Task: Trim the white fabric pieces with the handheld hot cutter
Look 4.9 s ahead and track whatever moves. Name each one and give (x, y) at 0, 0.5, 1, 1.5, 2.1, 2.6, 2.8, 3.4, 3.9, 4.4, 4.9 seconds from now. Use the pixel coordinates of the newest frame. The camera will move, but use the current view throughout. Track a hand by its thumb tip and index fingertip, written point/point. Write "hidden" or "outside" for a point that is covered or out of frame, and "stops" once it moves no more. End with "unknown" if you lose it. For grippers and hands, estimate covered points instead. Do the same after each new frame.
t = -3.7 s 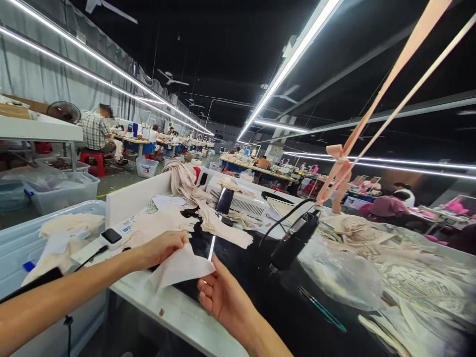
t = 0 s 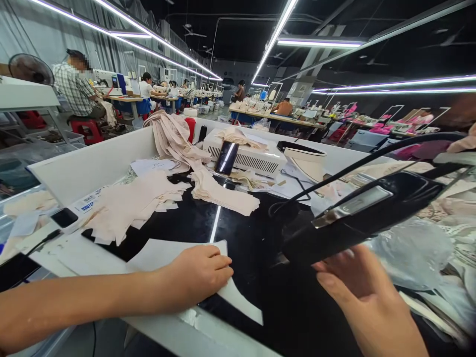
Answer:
white fabric piece: (182, 254) (184, 260) (179, 262) (179, 261) (177, 261) stops
black handheld hot cutter: (357, 216) (325, 205) (300, 202) (301, 202) (298, 201) (297, 201) (304, 199) (295, 200) stops
left hand: (220, 272)/(219, 283) (232, 279)/(234, 278) (239, 285)/(237, 276) (239, 282)/(236, 274) (236, 283)/(234, 276) (235, 285)/(234, 275) (236, 284)/(233, 274) (237, 286)/(233, 274) (235, 282)/(233, 273) (232, 281)/(231, 273) (230, 281)/(229, 278)
right hand: (307, 256)/(319, 237) (281, 203)/(306, 204) (272, 201)/(289, 189) (272, 203)/(285, 194) (271, 203)/(280, 194) (270, 202)/(280, 198) (275, 199)/(287, 194) (268, 202)/(279, 195) (266, 202)/(277, 200) (261, 205)/(275, 199) (262, 203)/(276, 202)

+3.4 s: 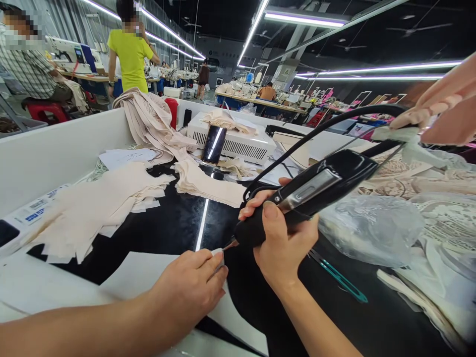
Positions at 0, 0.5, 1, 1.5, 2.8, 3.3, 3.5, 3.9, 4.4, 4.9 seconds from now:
white fabric piece: (159, 265) (160, 265) (158, 266) (157, 264) (166, 260) (165, 259) stops
black handheld hot cutter: (302, 196) (299, 196) (300, 199) (300, 198) (347, 244) (339, 242) (343, 242) (345, 248) (350, 249) (350, 238)
left hand: (227, 284)/(223, 271) (225, 280)/(223, 269) (223, 279)/(221, 269) (220, 279)/(219, 274) (232, 297)/(227, 303) (236, 293)/(226, 298) stops
right hand: (263, 196)/(275, 185) (261, 196)/(272, 192) (255, 200)/(271, 191) (256, 198)/(272, 195) (301, 250)/(326, 249) (301, 248)/(322, 249) (304, 248)/(322, 246) (302, 255)/(318, 253) (304, 255)/(326, 252) (306, 240)/(323, 240)

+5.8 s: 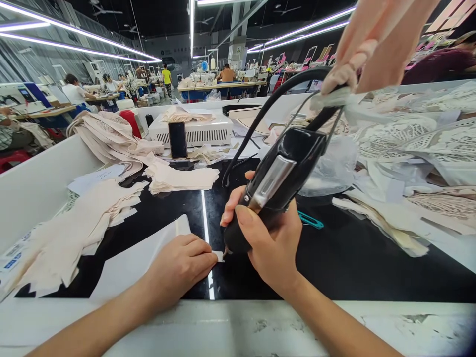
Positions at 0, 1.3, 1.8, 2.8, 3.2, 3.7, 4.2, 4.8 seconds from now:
white fabric piece: (147, 253) (148, 254) (148, 255) (147, 256) (147, 257) (144, 256) (190, 246) (178, 266)
black handheld hot cutter: (274, 186) (247, 174) (249, 173) (258, 180) (273, 179) (269, 181) (275, 169) (251, 173)
left hand: (218, 258)/(214, 265) (209, 254)/(207, 262) (210, 254)/(206, 264) (211, 255)/(208, 262) (209, 254)/(206, 263) (205, 248)/(206, 254) (182, 249)/(187, 256) (202, 250)/(212, 229)
right hand: (227, 203)/(247, 193) (210, 186)/(232, 173) (212, 187)/(231, 169) (218, 199)/(237, 174) (224, 196)/(243, 175) (227, 196)/(246, 175) (240, 173)/(254, 171) (222, 177)/(234, 177)

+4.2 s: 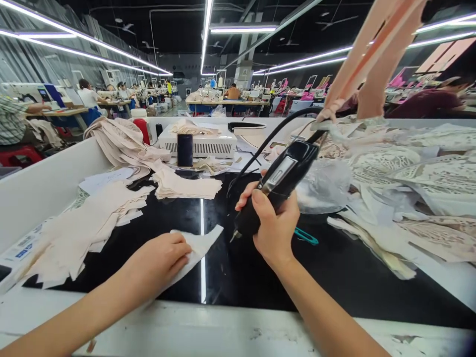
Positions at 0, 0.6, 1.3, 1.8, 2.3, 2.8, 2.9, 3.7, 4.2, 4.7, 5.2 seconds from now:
white fabric piece: (190, 252) (178, 271) (177, 271) (177, 271) (175, 272) (174, 276) (174, 275) (174, 278) (172, 278) (171, 279) (167, 278)
black handheld hot cutter: (277, 185) (255, 187) (251, 187) (251, 186) (249, 186) (250, 182) (254, 182) (249, 189) (251, 193) (247, 192) (245, 192)
left hand: (183, 254)/(187, 262) (202, 257)/(213, 237) (202, 261)/(214, 236) (201, 261)/(214, 239) (200, 261)/(211, 238) (200, 263)/(210, 244) (201, 264)/(212, 243) (200, 262)/(211, 246) (199, 261)/(210, 245) (198, 261)/(211, 244) (196, 261)/(207, 247)
right hand: (246, 186)/(258, 185) (230, 188)/(239, 189) (226, 188)/(236, 184) (226, 187)/(235, 187) (223, 189)/(233, 187) (224, 188)/(235, 186) (226, 186)/(237, 184) (220, 195)/(233, 185) (223, 198)/(235, 194) (218, 197)/(231, 194) (216, 198)/(228, 196)

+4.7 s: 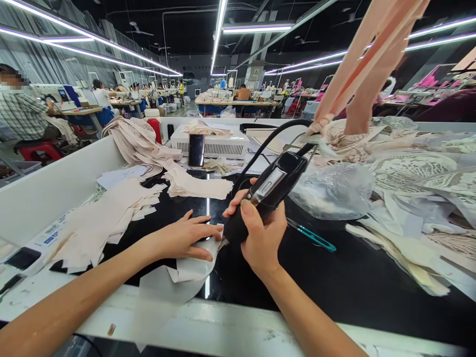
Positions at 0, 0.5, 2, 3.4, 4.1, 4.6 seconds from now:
white fabric piece: (182, 276) (178, 275) (177, 275) (198, 263) (195, 266) (196, 267)
black handheld hot cutter: (266, 193) (263, 194) (257, 196) (277, 202) (278, 194) (246, 169)
left hand: (209, 260)/(221, 245) (207, 260)/(217, 248) (205, 259)/(216, 250) (199, 234)/(214, 235) (198, 241)/(209, 241) (199, 242)/(211, 242)
right hand: (235, 198)/(247, 195) (233, 198)/(244, 197) (228, 202)/(235, 197) (238, 209)/(253, 193) (244, 198)/(257, 184) (217, 176)/(235, 167)

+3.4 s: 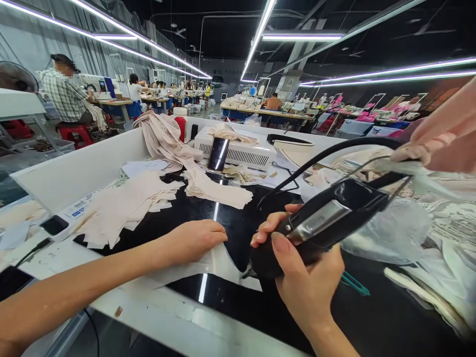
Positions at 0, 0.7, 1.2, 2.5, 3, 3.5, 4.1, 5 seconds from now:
white fabric piece: (205, 268) (201, 270) (202, 272) (201, 271) (209, 272) (209, 272) (215, 272) (182, 250)
black handheld hot cutter: (316, 226) (321, 218) (281, 182) (291, 194) (300, 202) (290, 203) (342, 223) (334, 226)
left hand: (210, 239)/(225, 243) (208, 245)/(219, 248) (209, 247)/(221, 250) (205, 244)/(216, 251) (210, 256)/(218, 262) (207, 258)/(220, 265) (218, 256)/(228, 263) (217, 272)/(223, 282)
right hand: (267, 224)/(285, 210) (277, 214)/(291, 200) (246, 184)/(265, 178) (255, 191)/(273, 187) (260, 201)/(278, 193) (249, 204)/(269, 196) (283, 219)/(304, 210) (280, 219)/(298, 214)

